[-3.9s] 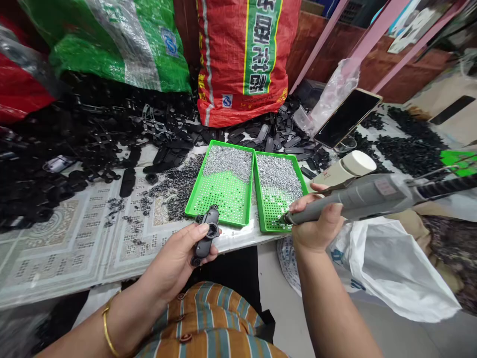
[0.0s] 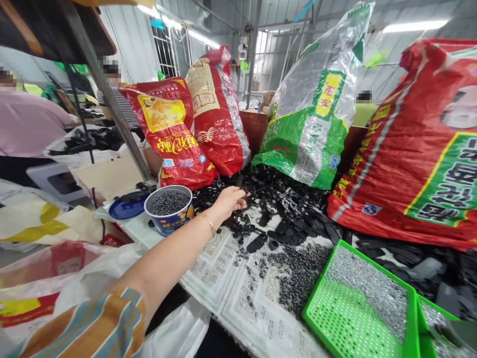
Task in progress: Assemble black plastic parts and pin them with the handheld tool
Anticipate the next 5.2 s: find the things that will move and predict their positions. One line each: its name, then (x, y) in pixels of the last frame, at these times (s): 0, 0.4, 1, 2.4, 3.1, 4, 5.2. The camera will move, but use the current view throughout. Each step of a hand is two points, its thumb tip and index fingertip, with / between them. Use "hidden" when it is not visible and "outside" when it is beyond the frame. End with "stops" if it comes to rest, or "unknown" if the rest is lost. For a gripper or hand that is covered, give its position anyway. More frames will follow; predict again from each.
black cross-shaped plastic arm set: hidden hidden (249, 241) (226, 286) (214, 276) (222, 280) (236, 282)
left hand: (250, 194)/(247, 194) (241, 172)/(239, 167) (241, 241)/(253, 243) (227, 273)/(227, 269) (220, 268)/(224, 261) (234, 280)/(235, 270) (239, 274)/(231, 271)

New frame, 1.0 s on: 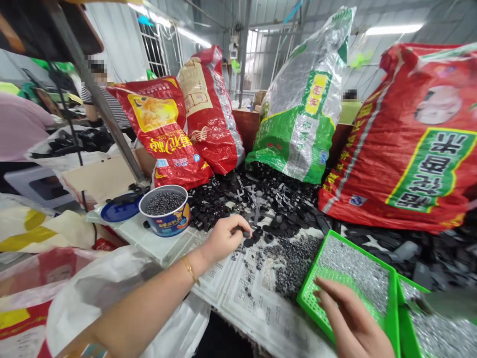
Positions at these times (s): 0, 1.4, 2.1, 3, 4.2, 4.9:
black cross-shaped plastic arm set: (247, 234) (226, 277) (214, 269) (222, 272) (236, 273) (244, 287)
left hand: (240, 234)/(251, 235) (227, 265)/(227, 261) (220, 262)/(223, 255) (234, 271)/(234, 262) (238, 266)/(231, 263) (245, 279)/(242, 276)
right hand: (319, 299)/(313, 286) (243, 287)/(242, 297) (259, 293)/(259, 290) (255, 271)/(254, 271) (251, 285)/(251, 286) (248, 269)/(250, 275)

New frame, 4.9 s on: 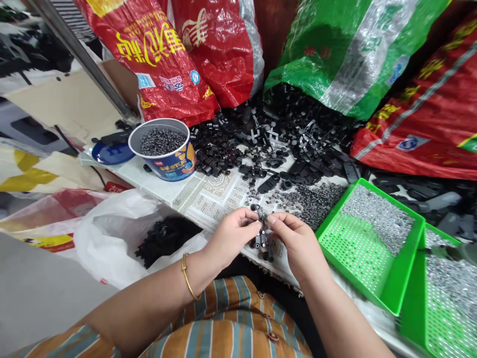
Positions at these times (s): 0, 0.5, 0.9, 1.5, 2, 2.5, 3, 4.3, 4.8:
black cross-shaped plastic arm set: (262, 232) (261, 233) (261, 235) (262, 241) (262, 240) (255, 221) (247, 221) stops
left hand: (263, 225)/(259, 222) (263, 227)/(262, 223) (264, 224)/(260, 228) (263, 228)/(260, 232) (263, 228)/(259, 232) (259, 226)/(261, 223) (248, 212)/(248, 218) (256, 215)/(252, 215) (261, 225)/(259, 219)
right hand: (268, 217)/(268, 222) (265, 214)/(268, 223) (266, 217)/(267, 225) (267, 223)/(268, 230) (268, 226)/(268, 233) (262, 233)/(262, 242) (282, 207)/(282, 209) (278, 210)/(276, 212) (268, 223)/(266, 224)

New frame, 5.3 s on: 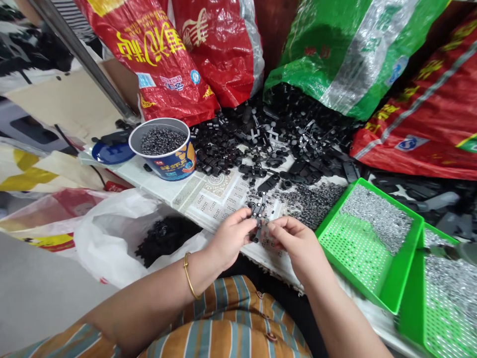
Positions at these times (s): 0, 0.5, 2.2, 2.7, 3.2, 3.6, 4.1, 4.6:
black cross-shaped plastic arm set: (256, 219) (256, 214) (292, 228) (298, 230) (304, 232) (302, 234) (295, 235) (291, 243)
black plastic housing: hidden hidden hidden hidden (245, 139) (280, 224) (278, 227) (271, 215)
left hand: (260, 221)/(262, 218) (261, 220)/(262, 214) (278, 236)/(279, 239) (243, 134)/(246, 129) (250, 149)/(248, 139) (284, 236)/(283, 217) (283, 246)/(278, 217) (261, 210)/(262, 204)
right hand: (269, 223)/(272, 231) (266, 221)/(268, 230) (290, 221)/(288, 218) unknown

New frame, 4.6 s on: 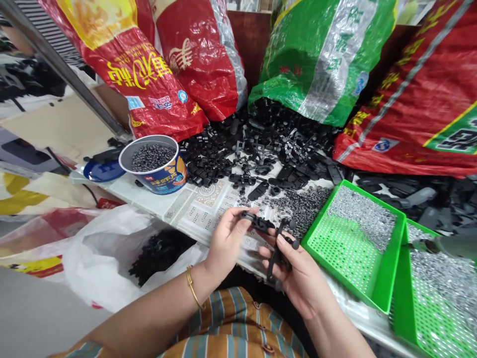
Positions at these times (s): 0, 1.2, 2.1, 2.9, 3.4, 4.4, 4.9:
black cross-shaped plastic arm set: (278, 249) (271, 245) (260, 238) (261, 237) (260, 236) (261, 240) (246, 237)
black plastic housing: (257, 222) (251, 242) (253, 236) (256, 235) (255, 237) (260, 229) (246, 227)
left hand: (247, 218)/(249, 212) (257, 225)/(263, 230) (261, 227)/(264, 223) (264, 224)/(266, 224) (259, 221)/(260, 223) (264, 247)/(264, 214) (249, 237)/(249, 215)
right hand: (277, 237)/(271, 233) (261, 233)/(259, 237) (258, 232)/(266, 234) (259, 232)/(269, 237) (260, 235)/(269, 234) (260, 236)/(272, 231) (282, 206)/(276, 202)

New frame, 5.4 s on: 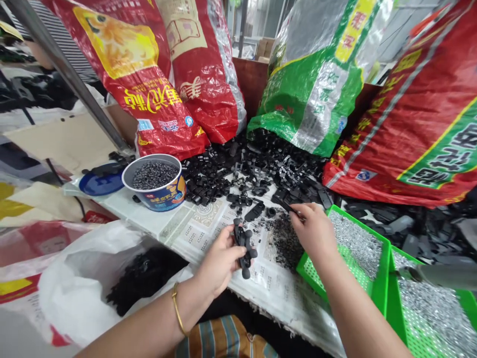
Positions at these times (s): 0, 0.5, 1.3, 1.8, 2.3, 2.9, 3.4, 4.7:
black cross-shaped plastic arm set: (244, 249) (247, 250) (249, 253) (246, 251) (247, 249) (247, 254) (249, 247) (260, 257)
black plastic housing: (241, 241) (244, 246) (243, 247) (241, 246) (243, 245) (243, 250) (245, 246) (260, 264)
flat black plastic cover: (285, 205) (250, 243) (251, 244) (250, 243) (251, 241) (250, 246) (250, 244) (263, 270)
left hand: (248, 250)/(242, 228) (250, 244)/(240, 224) (249, 241)/(241, 228) (248, 243)/(240, 229) (248, 239)/(238, 225) (248, 245)/(238, 230) (248, 241)/(244, 231) (248, 246)/(257, 251)
right hand: (291, 216)/(287, 211) (260, 254)/(264, 252) unknown

